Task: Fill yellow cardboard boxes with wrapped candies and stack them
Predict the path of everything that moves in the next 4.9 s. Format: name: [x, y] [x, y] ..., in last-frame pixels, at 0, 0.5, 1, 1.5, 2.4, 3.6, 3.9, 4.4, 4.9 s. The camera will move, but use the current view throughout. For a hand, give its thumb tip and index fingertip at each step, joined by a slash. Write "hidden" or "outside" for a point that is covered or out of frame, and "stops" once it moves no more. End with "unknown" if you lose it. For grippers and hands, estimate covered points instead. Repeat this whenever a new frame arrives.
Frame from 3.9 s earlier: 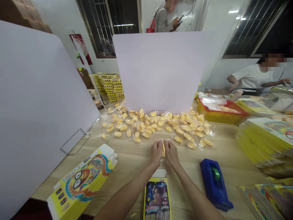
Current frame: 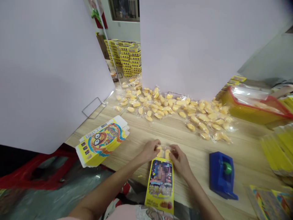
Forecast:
yellow cardboard candy box: [161, 183] [162, 184] [163, 202] [163, 207] [164, 212] [171, 195] [169, 193] [169, 193] [165, 201]
left hand: [159, 150]/[161, 146] [162, 164]/[160, 154] [159, 182]/[159, 164] [156, 187]/[157, 173] [159, 181]/[160, 182] [169, 172]/[166, 160] [170, 172]/[167, 159] [170, 170]/[168, 159] [175, 185]/[179, 176]
right hand: [170, 153]/[169, 147] [168, 164]/[167, 167] [163, 178]/[158, 168] [177, 183]/[179, 174] [176, 186]/[172, 184] [235, 193]/[232, 188] [232, 182]/[228, 183] [232, 197]/[225, 197] [191, 189]/[192, 194]

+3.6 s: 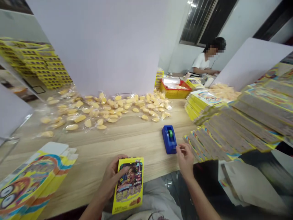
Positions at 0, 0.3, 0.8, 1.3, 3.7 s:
yellow cardboard candy box: [129, 185] [125, 184] [123, 183] [122, 190] hidden
yellow cardboard candy box: [30, 182] [30, 182] [30, 182] [30, 182] [100, 150]
left hand: [129, 167]/[126, 159] [129, 166]/[126, 158] [128, 164]/[126, 157] [134, 174]/[138, 164] [104, 162]/[86, 140]
right hand: [174, 148]/[174, 146] [173, 143]/[173, 145] [176, 153]/[174, 156] [146, 166]/[148, 170] [153, 154]/[152, 136]

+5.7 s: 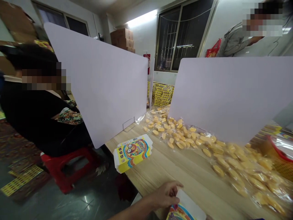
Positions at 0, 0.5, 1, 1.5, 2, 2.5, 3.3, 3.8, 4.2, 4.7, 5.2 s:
yellow cardboard candy box: [183, 212] [181, 211] outside outside [177, 206] [173, 203] [167, 217] [202, 212] [184, 199] [182, 210] [182, 210]
wrapped yellow candy: hidden hidden hidden hidden hidden hidden hidden hidden hidden [181, 145] [191, 150]
left hand: [181, 206]/[184, 192] [183, 211]/[186, 205] [182, 209]/[182, 208] [187, 204]/[186, 198] [189, 187]/[188, 184] [197, 191]/[194, 189] [198, 212]/[198, 213] [188, 189]/[198, 177] [178, 179]/[181, 170] [176, 153]/[175, 145] [175, 139]/[177, 139]

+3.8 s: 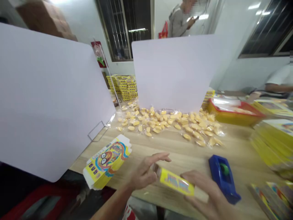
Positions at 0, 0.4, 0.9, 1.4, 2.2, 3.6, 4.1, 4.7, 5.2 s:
yellow cardboard candy box: [179, 183] [166, 175] [167, 181] stops
wrapped yellow candy: hidden hidden [150, 133] [148, 132] [163, 146] hidden hidden hidden hidden
wrapped yellow candy: hidden hidden [157, 132] [165, 133] [175, 151] hidden hidden hidden hidden
wrapped yellow candy: hidden hidden hidden [149, 141] [149, 141] [149, 141] [154, 144] [161, 146] [165, 148]
wrapped yellow candy: hidden hidden hidden [158, 138] [158, 138] [158, 138] [157, 142] [165, 147] [171, 150]
left hand: [162, 175]/[169, 158] [159, 164]/[160, 155] [154, 141]/[152, 135] [150, 130]/[151, 129] [166, 144]/[165, 143] [159, 154]/[158, 152] [154, 138]/[151, 139] [160, 139]/[158, 145] [163, 142]/[162, 147]
right hand: [184, 198]/[178, 181] [171, 171]/[169, 165] [159, 137]/[158, 135] [160, 132]/[162, 133] [178, 144]/[179, 145] [169, 155]/[171, 157] [155, 136]/[159, 140] [166, 139]/[166, 145] [173, 143]/[174, 149]

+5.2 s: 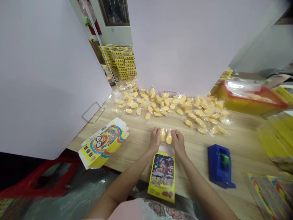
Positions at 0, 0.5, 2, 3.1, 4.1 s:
yellow cardboard candy box: [163, 175] [163, 175] [162, 207] outside [167, 191]
wrapped yellow candy: [163, 136] [161, 151] hidden hidden hidden
wrapped yellow candy: [169, 137] [167, 153] hidden hidden hidden
left hand: [161, 130]/[160, 135] [160, 148]/[159, 149] [160, 180]/[160, 173] [161, 191]/[161, 189] [169, 163]/[167, 158]
right hand: [173, 131]/[173, 137] [170, 149]/[170, 151] [175, 186]/[172, 180] [175, 197]/[172, 196] unknown

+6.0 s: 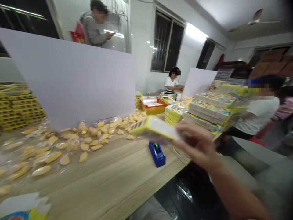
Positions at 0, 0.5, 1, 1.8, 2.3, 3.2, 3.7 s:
yellow cardboard candy box: [155, 130] [224, 88] hidden hidden hidden hidden hidden
yellow cardboard candy box: [21, 209] [50, 200] [73, 194] outside outside outside [127, 199]
right hand: [172, 142]/[170, 133] [218, 90]/[221, 88] [152, 156]/[150, 150] [136, 196]/[131, 196] [134, 191]/[131, 197] [136, 199]/[133, 199] [161, 156]/[162, 158]

